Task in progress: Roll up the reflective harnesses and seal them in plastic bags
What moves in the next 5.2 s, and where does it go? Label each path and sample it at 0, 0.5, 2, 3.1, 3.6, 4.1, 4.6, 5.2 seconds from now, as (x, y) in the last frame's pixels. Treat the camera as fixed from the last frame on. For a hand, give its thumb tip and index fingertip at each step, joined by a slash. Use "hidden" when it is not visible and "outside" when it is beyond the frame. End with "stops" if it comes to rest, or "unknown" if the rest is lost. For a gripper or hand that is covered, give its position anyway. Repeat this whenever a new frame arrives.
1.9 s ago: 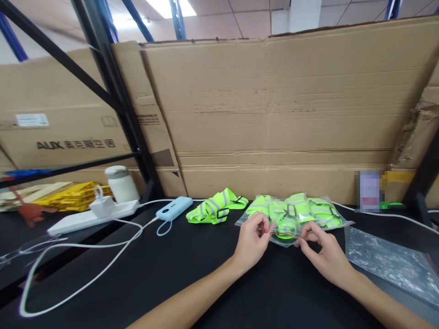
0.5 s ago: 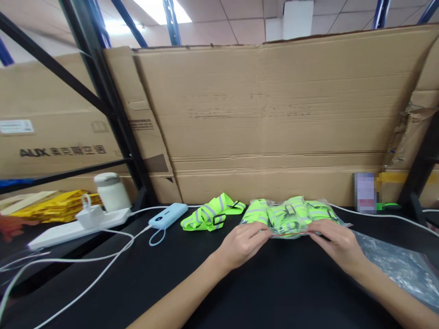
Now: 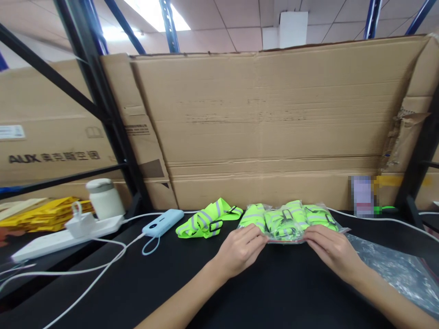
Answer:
clear plastic bag with rolled neon harness: (283, 226) (283, 230) (279, 228) (273, 229) (274, 228) stops
left hand: (265, 238)/(268, 242) (269, 245)/(274, 246) (270, 248)/(273, 255) (277, 249)/(271, 256) (273, 253)/(272, 256) (271, 253)/(274, 257) (273, 255)/(274, 256) (276, 252)/(275, 253)
right hand: (311, 238)/(303, 239) (307, 241)/(299, 241) (294, 245)/(284, 245) (290, 250)/(287, 255) (287, 248)/(286, 255) (288, 252)/(286, 256) (289, 258)/(286, 255) (294, 244)/(289, 247)

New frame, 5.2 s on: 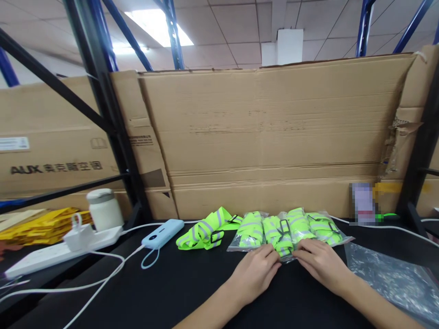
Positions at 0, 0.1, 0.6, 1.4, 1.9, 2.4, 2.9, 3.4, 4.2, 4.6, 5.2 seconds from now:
left hand: (279, 263)/(278, 265) (278, 262)/(278, 265) (278, 262)/(278, 264) (266, 261)/(271, 268) (271, 263)/(275, 267) (274, 262)/(278, 267) (276, 260)/(278, 266) (277, 259)/(278, 266) (283, 260)/(284, 264) (283, 258)/(282, 263) (270, 261)/(275, 267)

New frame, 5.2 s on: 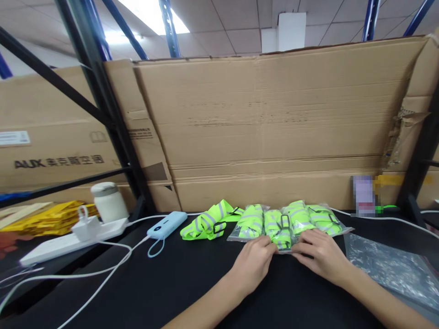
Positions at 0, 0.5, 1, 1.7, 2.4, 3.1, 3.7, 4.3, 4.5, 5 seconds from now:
neon green reflective harness: (210, 221) (210, 221) (210, 221) (210, 221) (210, 221) (210, 221) (210, 221) (212, 221) (213, 222) (226, 203)
left hand: (271, 250)/(276, 256) (265, 254)/(277, 258) (271, 251)/(272, 255) (274, 252)/(274, 254) (274, 251)/(275, 255) (272, 250)/(273, 253) (273, 240)/(272, 242) (221, 218)/(210, 209) (216, 220)/(208, 211) (220, 195)/(221, 195)
right hand: (296, 248)/(293, 251) (297, 248)/(296, 253) (297, 248)/(296, 252) (295, 249)/(293, 252) (294, 251)/(292, 253) (296, 251)/(292, 251) (296, 255)/(285, 241) (299, 249)/(295, 249) stops

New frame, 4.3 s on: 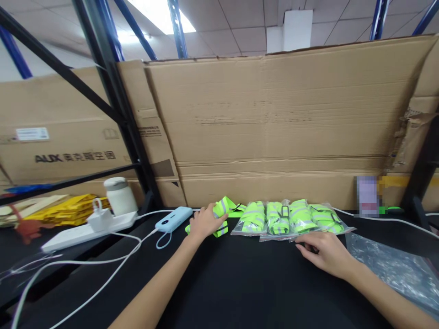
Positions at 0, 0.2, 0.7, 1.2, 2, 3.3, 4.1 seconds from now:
neon green reflective harness: (216, 217) (217, 217) (231, 199) (282, 249) (284, 253) (296, 251) (295, 259)
left hand: (224, 214)/(214, 205) (220, 215)/(212, 207) (224, 191)/(225, 191) (276, 224)/(276, 223) (271, 233)/(268, 232) (320, 321)/(320, 316) (299, 281)/(295, 271)
right hand: (300, 246)/(296, 246) (301, 244)/(297, 244) (299, 245)/(295, 245) (289, 298)/(286, 228) (297, 240)/(297, 245) (283, 169)/(287, 169) (308, 234)/(322, 247)

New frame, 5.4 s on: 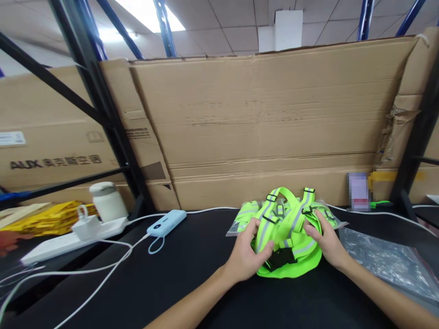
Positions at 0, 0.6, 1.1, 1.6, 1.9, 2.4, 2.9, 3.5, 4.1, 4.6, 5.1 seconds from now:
neon green reflective harness: (288, 235) (284, 229) (285, 233) (284, 245) stops
left hand: (272, 242)/(265, 235) (244, 203)/(246, 209) (251, 207)/(252, 219) (288, 256)/(281, 250) (291, 278)/(281, 260) (293, 296)/(285, 260) (283, 298)/(275, 282) (289, 293)/(288, 280) (299, 293)/(292, 257) (281, 275)/(280, 254) (269, 279)/(273, 270)

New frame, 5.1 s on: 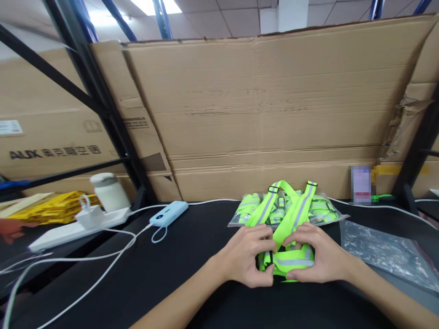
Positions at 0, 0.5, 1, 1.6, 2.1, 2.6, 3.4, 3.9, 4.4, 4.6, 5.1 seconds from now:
neon green reflective harness: (285, 235) (284, 236) (284, 236) (285, 232) (288, 239) (284, 242) (280, 239) (278, 248) (281, 255) (278, 258) (275, 264)
left hand: (270, 268)/(273, 260) (281, 283)/(276, 271) (275, 266)/(277, 255) (278, 246)/(279, 249) (282, 249)/(280, 258) (267, 219)/(263, 232) (264, 237)/(265, 235) (277, 239)/(274, 235) unknown
right hand: (288, 278)/(283, 249) (289, 279)/(289, 264) (291, 293)/(281, 247) (288, 254)/(284, 241) (287, 257)/(291, 253) (287, 269)/(287, 258) (283, 274)/(281, 264) (284, 283)/(286, 273) (289, 294)/(292, 286) (290, 298)/(291, 289) (278, 328)/(284, 315)

